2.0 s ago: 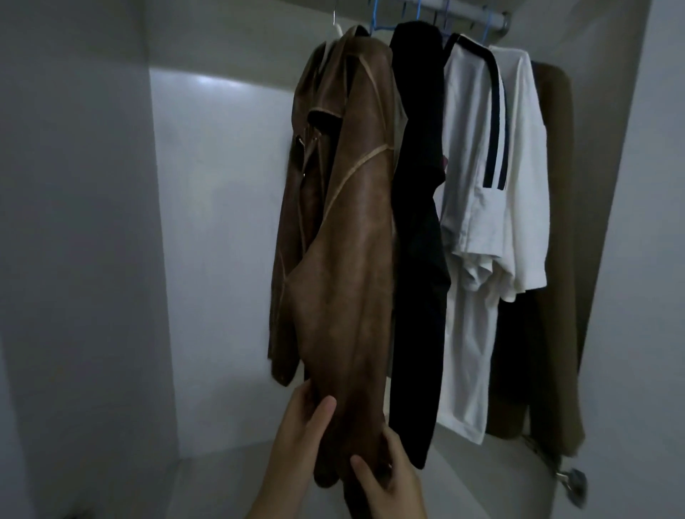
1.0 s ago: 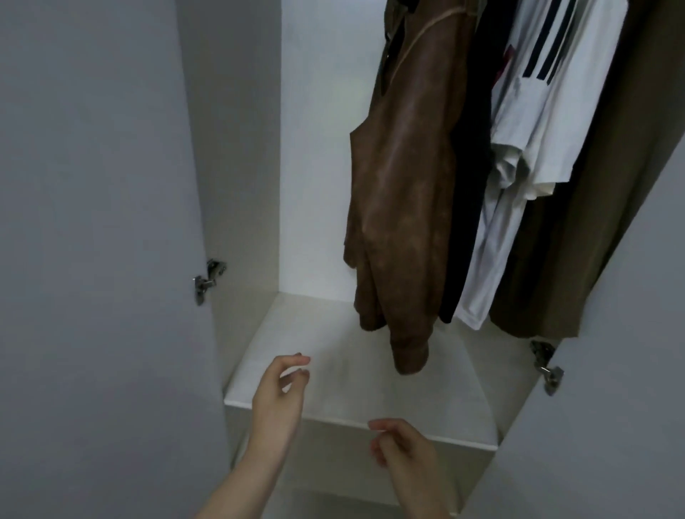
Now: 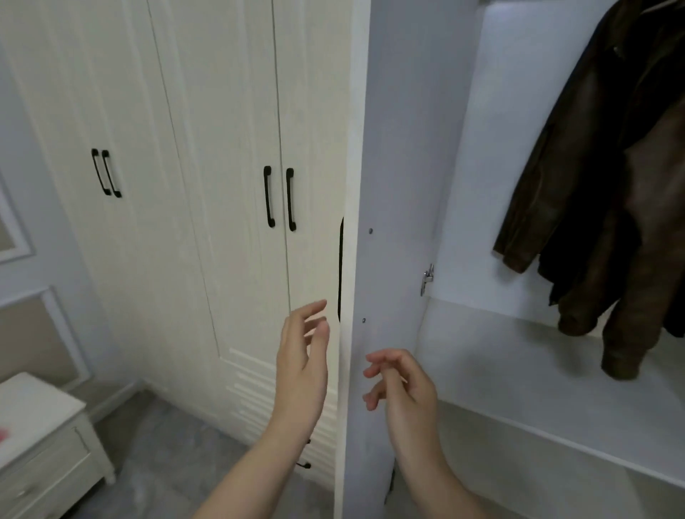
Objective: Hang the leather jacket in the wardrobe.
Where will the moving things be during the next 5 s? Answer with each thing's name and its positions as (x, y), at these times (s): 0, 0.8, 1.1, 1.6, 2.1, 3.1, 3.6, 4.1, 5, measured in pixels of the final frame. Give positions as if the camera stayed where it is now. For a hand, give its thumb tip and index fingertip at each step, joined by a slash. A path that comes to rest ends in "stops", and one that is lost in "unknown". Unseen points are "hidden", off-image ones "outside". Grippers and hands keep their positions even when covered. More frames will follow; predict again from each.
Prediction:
cream wardrobe door with black handle: (394, 235) (488, 225) (527, 227) (516, 200) (514, 193) (524, 209) stops
left hand: (325, 320)/(333, 304) (498, 323)/(497, 307) (634, 344)/(602, 290) (662, 322)/(622, 266) (658, 318)/(623, 262) outside outside outside (653, 327)/(661, 314)
right hand: (388, 367)/(369, 366) (520, 393)/(514, 373) (632, 417)/(656, 376) outside outside unknown

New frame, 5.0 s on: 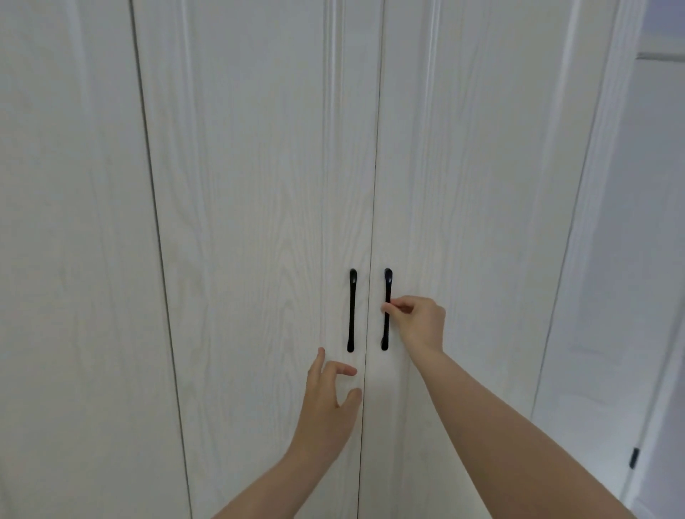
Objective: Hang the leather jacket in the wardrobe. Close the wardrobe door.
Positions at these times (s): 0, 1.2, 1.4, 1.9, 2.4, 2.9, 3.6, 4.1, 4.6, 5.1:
cream wardrobe door with black handle: (466, 262) (449, 339) (449, 339) (449, 339) (449, 339) hidden hidden hidden hidden hidden
left hand: (359, 388)/(360, 375) outside outside outside outside outside outside outside outside outside
right hand: (385, 305)/(387, 303) outside outside outside outside unknown

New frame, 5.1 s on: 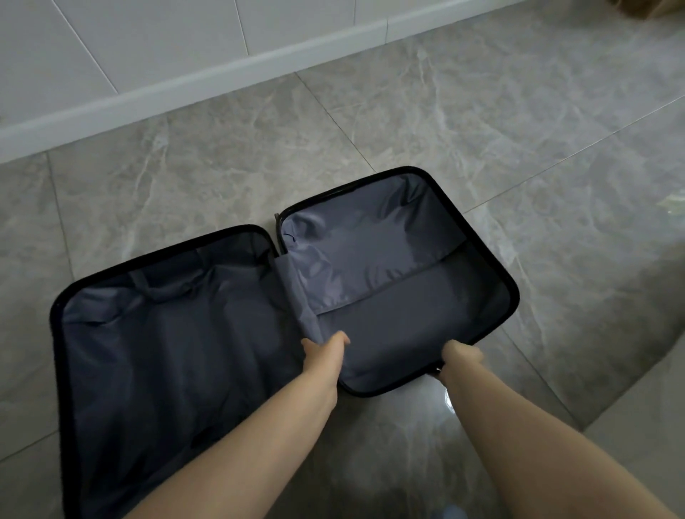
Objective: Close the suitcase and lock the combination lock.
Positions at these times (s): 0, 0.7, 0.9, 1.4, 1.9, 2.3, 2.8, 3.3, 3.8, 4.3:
blue hard-shell suitcase: (300, 316) (303, 224) (293, 287) (309, 304) (313, 297) (353, 327) (369, 307) (388, 267) (391, 288) (392, 290)
left hand: (346, 338)/(315, 337) (266, 262)/(295, 262) (128, 341)/(180, 311) (100, 418)/(140, 395) (170, 401)/(196, 380) (243, 419)/(258, 415) (174, 361)/(183, 350) (273, 354)/(273, 317) (263, 357)/(264, 330) (275, 348)/(282, 339)
right hand: (443, 346)/(446, 344) (441, 241)/(454, 205) (406, 274)/(419, 252) (444, 317)/(461, 296) (425, 286)/(410, 306) (295, 271)/(321, 216) (289, 364)/(253, 279) (367, 387)/(315, 311) (336, 409)/(298, 342) (338, 412)/(304, 346)

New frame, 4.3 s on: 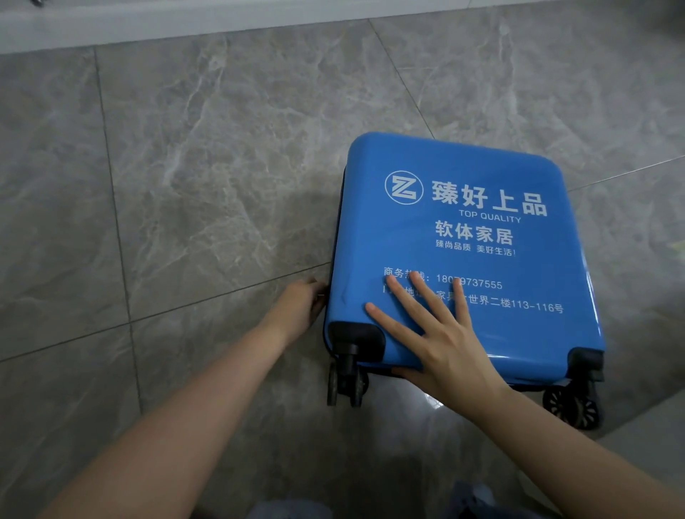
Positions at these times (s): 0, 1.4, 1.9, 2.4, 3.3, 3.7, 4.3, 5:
blue hard-shell suitcase: (462, 262) (428, 222) (429, 223) (431, 225) (379, 213) (355, 219) (338, 238) (283, 251)
left hand: (324, 297)/(330, 291) (363, 325)/(363, 327) (383, 332)/(370, 325) (442, 329)/(501, 269) (352, 297)/(381, 260) (427, 321)/(440, 238) (333, 349)/(378, 286) (393, 241)/(369, 195)
right hand: (391, 371)/(376, 299) (380, 285)/(379, 273) (364, 329)/(353, 328) (370, 334)/(371, 336) (414, 355)/(422, 371) (342, 369)/(351, 387) (395, 350)/(400, 367) (397, 361)/(382, 353)

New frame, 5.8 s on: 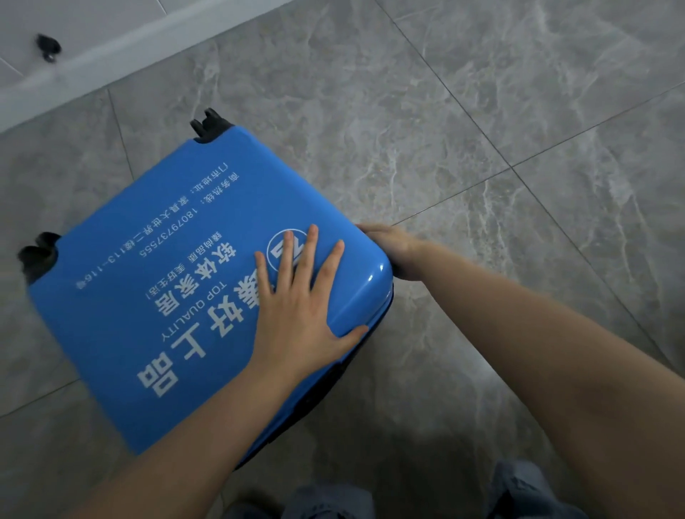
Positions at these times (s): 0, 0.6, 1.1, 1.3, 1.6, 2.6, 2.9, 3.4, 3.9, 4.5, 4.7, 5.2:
blue hard-shell suitcase: (209, 289) (216, 282) (270, 235) (277, 230) (278, 223) (387, 189) (387, 188) (388, 188) (386, 188) (373, 191) (367, 193) (336, 203)
left hand: (363, 325)/(333, 244) (373, 303)/(336, 225) (430, 268)/(402, 190) (434, 276)/(409, 188) (412, 279)/(420, 183) (437, 254)/(440, 191) (446, 248)/(447, 187) (445, 248)/(446, 186) (521, 286)/(489, 181) (504, 292)/(481, 187) (506, 309)/(472, 193) (406, 339)/(411, 228)
right hand: (356, 244)/(337, 239) (410, 276)/(406, 278) (448, 282)/(446, 282) (452, 288)/(446, 289) (464, 265)/(459, 266) (440, 370)/(432, 368) (367, 325)/(364, 319) (378, 318)/(365, 323) (391, 326)/(387, 345) (497, 303)/(499, 319) (485, 308)/(493, 324) (457, 278)/(469, 290)

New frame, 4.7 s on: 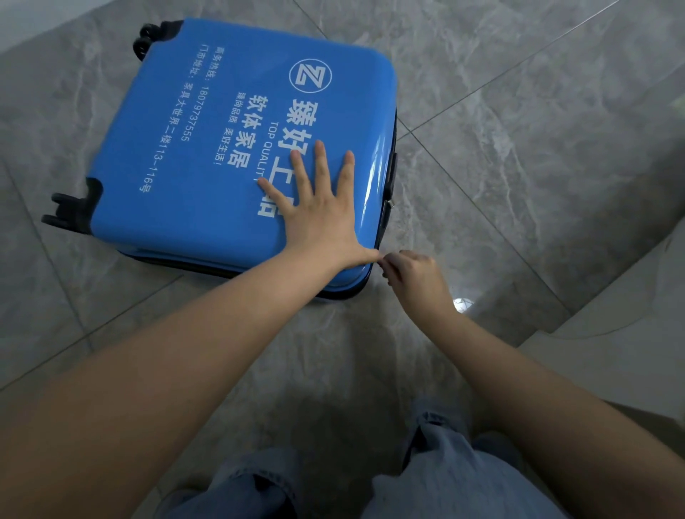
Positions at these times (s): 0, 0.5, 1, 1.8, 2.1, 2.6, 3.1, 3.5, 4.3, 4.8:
blue hard-shell suitcase: (248, 158) (217, 171) (200, 166) (177, 180) (152, 180) (176, 235) (132, 270) (195, 268) (138, 251) (104, 255)
left hand: (390, 253)/(346, 149) (303, 294)/(292, 187) (273, 296)/(268, 192) (170, 360)/(210, 226) (24, 407)/(128, 161) outside/(23, 176) (6, 333)/outside (84, 281)/(30, 319) (53, 312)/(59, 380) (41, 314)/(45, 379)
right hand: (383, 259)/(393, 273) (356, 235)/(370, 246) (350, 239)/(340, 247) (307, 289)/(298, 297) (334, 307)/(331, 303) (213, 263)/(252, 242) (259, 293)/(380, 126) (274, 271)/(317, 240) (152, 173)/(177, 158) (99, 173)/(108, 176)

